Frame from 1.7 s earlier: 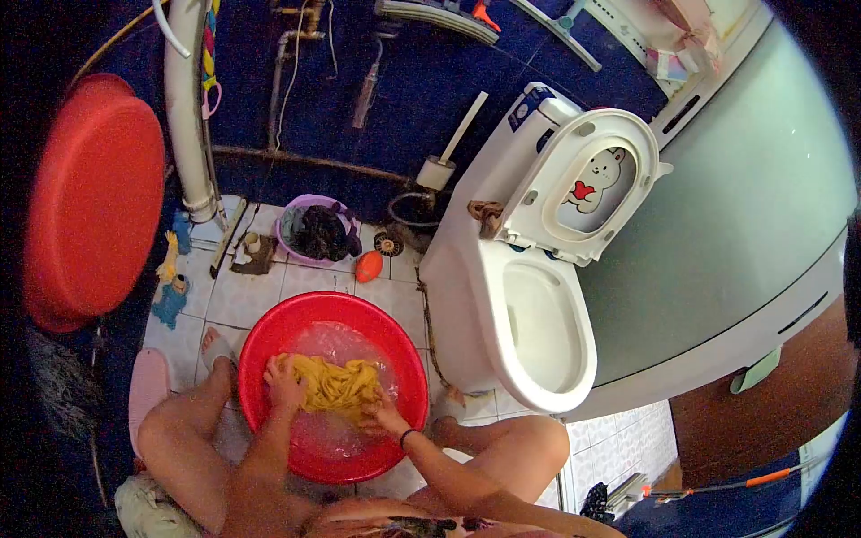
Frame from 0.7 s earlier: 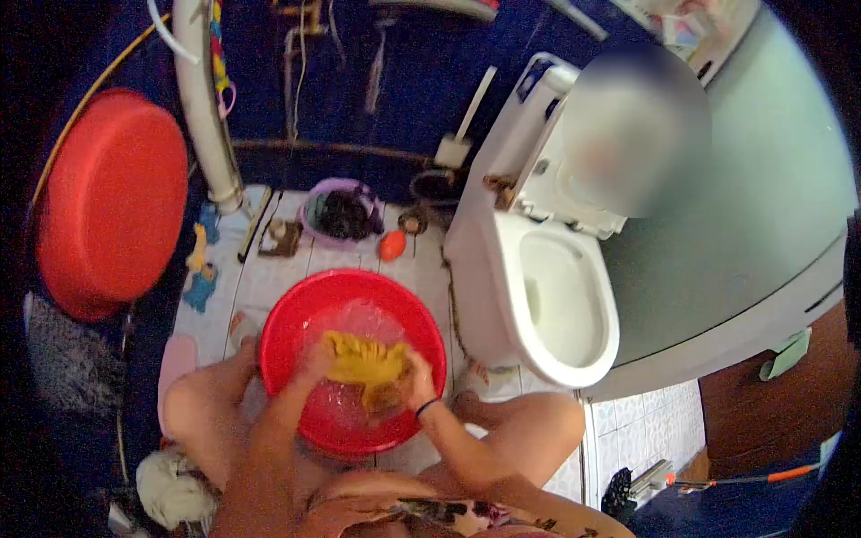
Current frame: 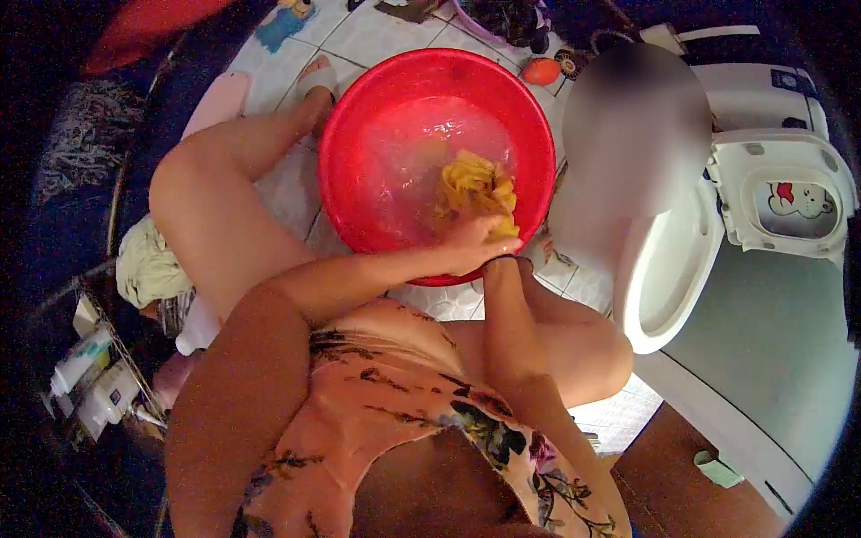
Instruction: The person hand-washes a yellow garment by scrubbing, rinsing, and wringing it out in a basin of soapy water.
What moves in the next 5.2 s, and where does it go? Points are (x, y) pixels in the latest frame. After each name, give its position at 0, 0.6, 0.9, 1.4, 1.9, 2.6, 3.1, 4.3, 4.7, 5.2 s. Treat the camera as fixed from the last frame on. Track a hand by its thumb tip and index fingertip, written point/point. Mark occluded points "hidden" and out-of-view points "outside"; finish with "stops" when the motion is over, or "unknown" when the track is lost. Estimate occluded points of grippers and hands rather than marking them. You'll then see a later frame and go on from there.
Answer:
yellow garment: (476, 192) (483, 210) (463, 175) (486, 194) (481, 200) (446, 175) (458, 178) (454, 186) (479, 199) (486, 192)
left hand: (506, 240)/(501, 225) (493, 189)/(487, 187) (426, 138)/(423, 120) (504, 266)/(510, 242) (513, 246)/(512, 224) (408, 163)/(415, 150) (429, 149)/(432, 116) (412, 166)/(413, 138) (491, 255)/(498, 243) (507, 226)/(500, 217)
right hand: (489, 196)/(473, 185) (514, 202)/(502, 186) (480, 209)/(480, 200) (503, 196)/(479, 188) (498, 198)/(482, 187) (489, 204)/(489, 194) (464, 199)/(456, 201) (463, 198)/(461, 200) (474, 194)/(456, 188) (478, 197)/(468, 185)

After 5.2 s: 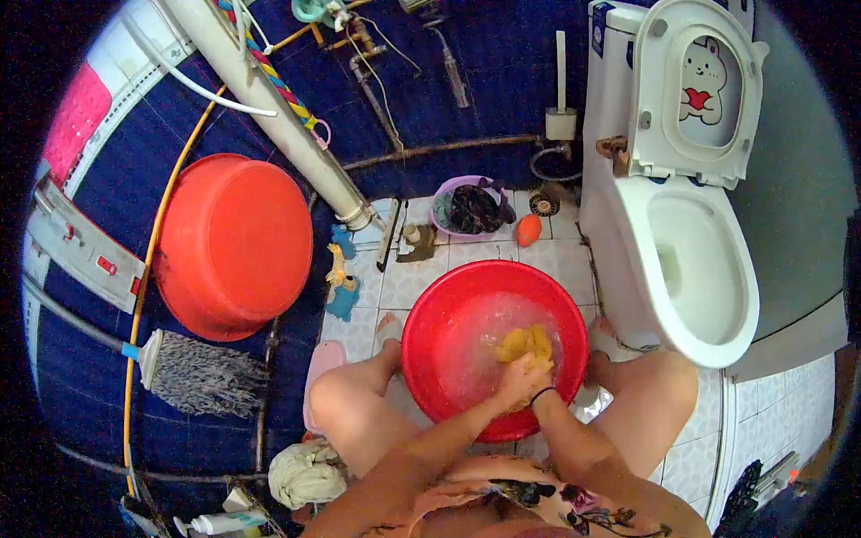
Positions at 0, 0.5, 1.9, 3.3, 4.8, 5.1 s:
yellow garment: (526, 350) (505, 353) (495, 359) (470, 362) (479, 373) (469, 375)
left hand: (541, 362)/(538, 360) (489, 361)/(482, 345) (484, 340)/(475, 331) (512, 346)/(506, 341) (543, 377)/(540, 372) (520, 365)/(508, 357)
right hand: (531, 356)/(520, 352) (520, 361)/(516, 368) (505, 359)/(508, 339) (508, 349)/(494, 342) (530, 345)/(515, 345) (524, 347)/(505, 349)

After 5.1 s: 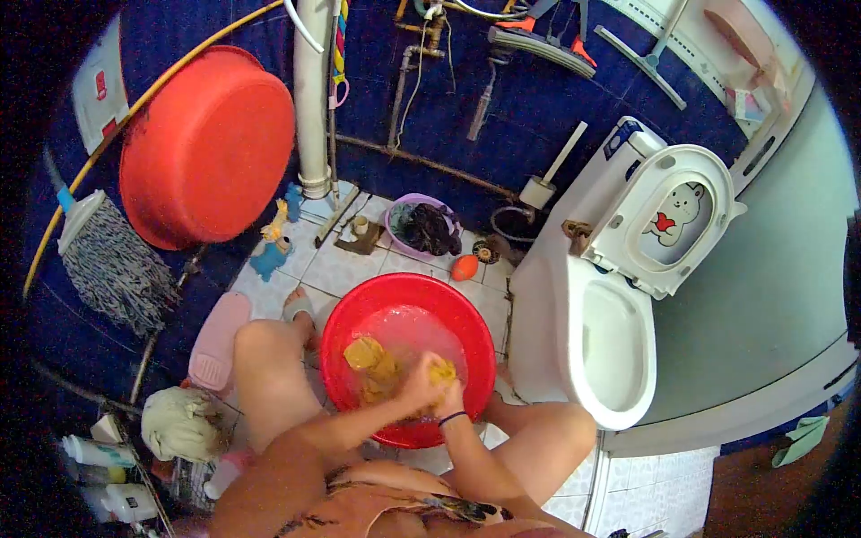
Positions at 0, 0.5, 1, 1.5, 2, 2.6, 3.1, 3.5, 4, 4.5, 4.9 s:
yellow garment: (391, 373) (414, 364) (416, 374) (412, 369) (413, 373) (413, 376) (426, 374) (405, 363) (430, 373) (410, 364) (416, 368)
left hand: (447, 377)/(437, 366) (408, 336)/(400, 330) (393, 376)/(400, 368) (403, 356)/(404, 344) (413, 363)/(407, 354) (402, 371)/(401, 343) (404, 365)/(400, 344) (445, 383)/(447, 375) (444, 377)/(440, 374) (393, 331)/(384, 312) (396, 380)/(397, 364)
right hand: (447, 364)/(428, 360) (457, 355)/(462, 343) (399, 395)/(399, 392) (420, 369)/(411, 375) (416, 367)/(405, 363) (431, 367)/(430, 351) (451, 360)/(447, 342) (441, 361)/(417, 364) (437, 359)/(429, 353) (459, 359)/(460, 354) (413, 375)/(409, 368)

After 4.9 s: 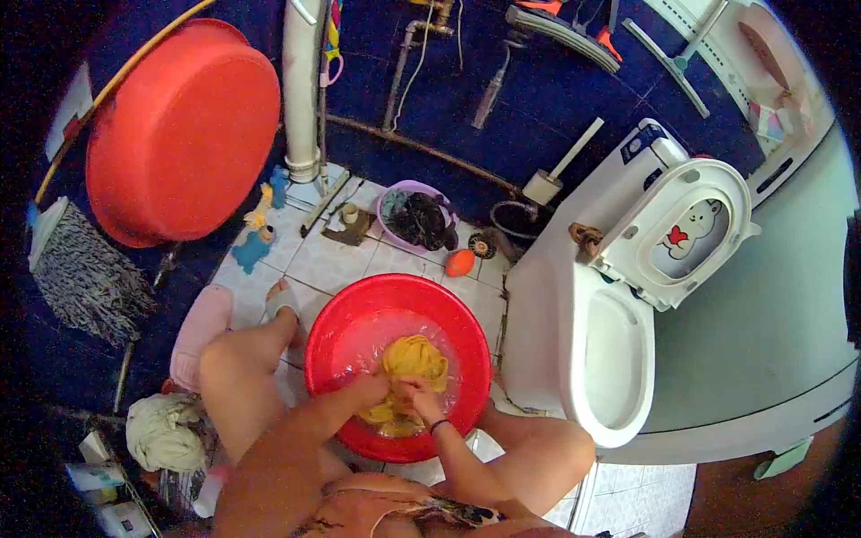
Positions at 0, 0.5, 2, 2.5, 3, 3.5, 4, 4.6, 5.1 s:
yellow garment: (408, 375) (401, 372) (419, 388) (427, 378) (434, 367) (402, 359) (424, 367) (427, 370) (416, 363)
left hand: (385, 386)/(387, 369) (422, 379)/(431, 362) (429, 398)/(430, 351) (413, 400)/(414, 363) (390, 347)/(397, 340) (376, 351)/(362, 322) (402, 361)/(406, 347) (449, 399)/(444, 393) (370, 352)/(363, 334)
right hand: (404, 385)/(400, 377) (445, 378)/(418, 384) (421, 378)/(429, 362) (436, 386)/(438, 365) (501, 372)/(508, 343) (430, 365)/(446, 341) (416, 373)/(402, 383) (431, 379)/(416, 370) (410, 391)/(415, 384)

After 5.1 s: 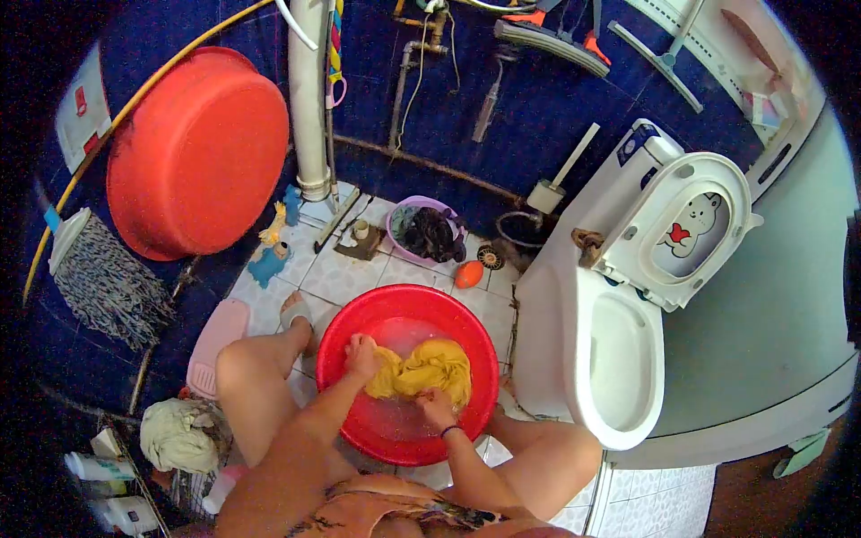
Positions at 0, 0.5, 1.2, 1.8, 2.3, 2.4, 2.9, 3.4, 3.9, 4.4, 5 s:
left hand: (381, 359)/(373, 343) (389, 372)/(393, 365) (464, 417)/(463, 408) (384, 392)/(390, 379) (466, 422)/(472, 403) (461, 408)/(462, 393) (445, 392)/(442, 385) (386, 387)/(387, 372) (439, 396)/(434, 382) (456, 411)/(453, 401) (385, 386)/(384, 362)
right hand: (419, 398)/(424, 391) (421, 390)/(418, 392) (438, 388)/(426, 378) (422, 390)/(420, 392) (451, 386)/(436, 376) (447, 386)/(431, 377) (457, 377)/(435, 368) (417, 400)/(429, 387) (449, 379)/(427, 382) (456, 379)/(438, 371) (423, 395)/(422, 389)

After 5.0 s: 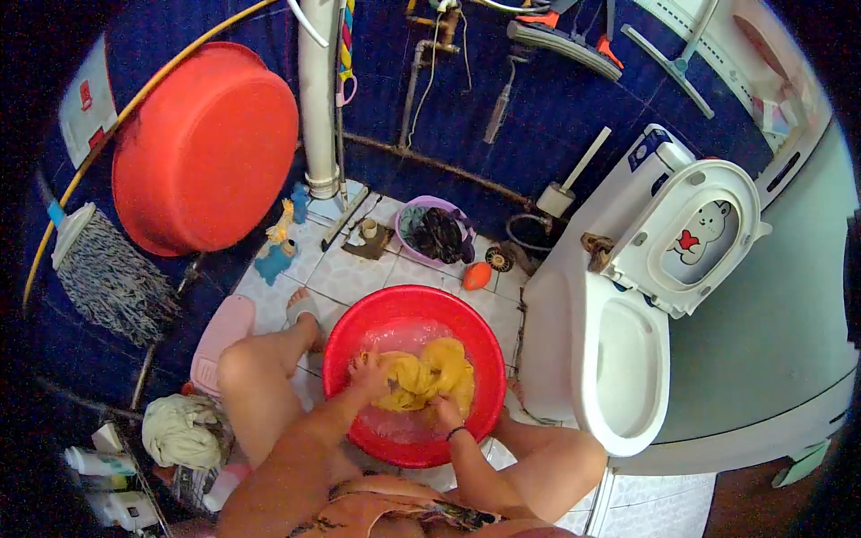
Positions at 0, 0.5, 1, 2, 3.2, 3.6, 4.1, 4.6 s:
yellow garment: (426, 375) (439, 377) (436, 392) (430, 378) (422, 377) (432, 383) (441, 408) (424, 376)
left hand: (391, 387)/(390, 363) (422, 395)/(426, 387) (436, 386)/(433, 372) (391, 384)/(396, 370) (399, 387)/(404, 367) (428, 409)/(430, 397) (445, 408)/(448, 389) (392, 385)/(394, 358)
right hand: (429, 397)/(428, 390) (437, 389)/(431, 396) (445, 383)/(432, 375) (432, 395)/(432, 392) (438, 395)/(445, 384) (447, 387)/(431, 394) (463, 391)/(445, 381) (436, 390)/(440, 383)

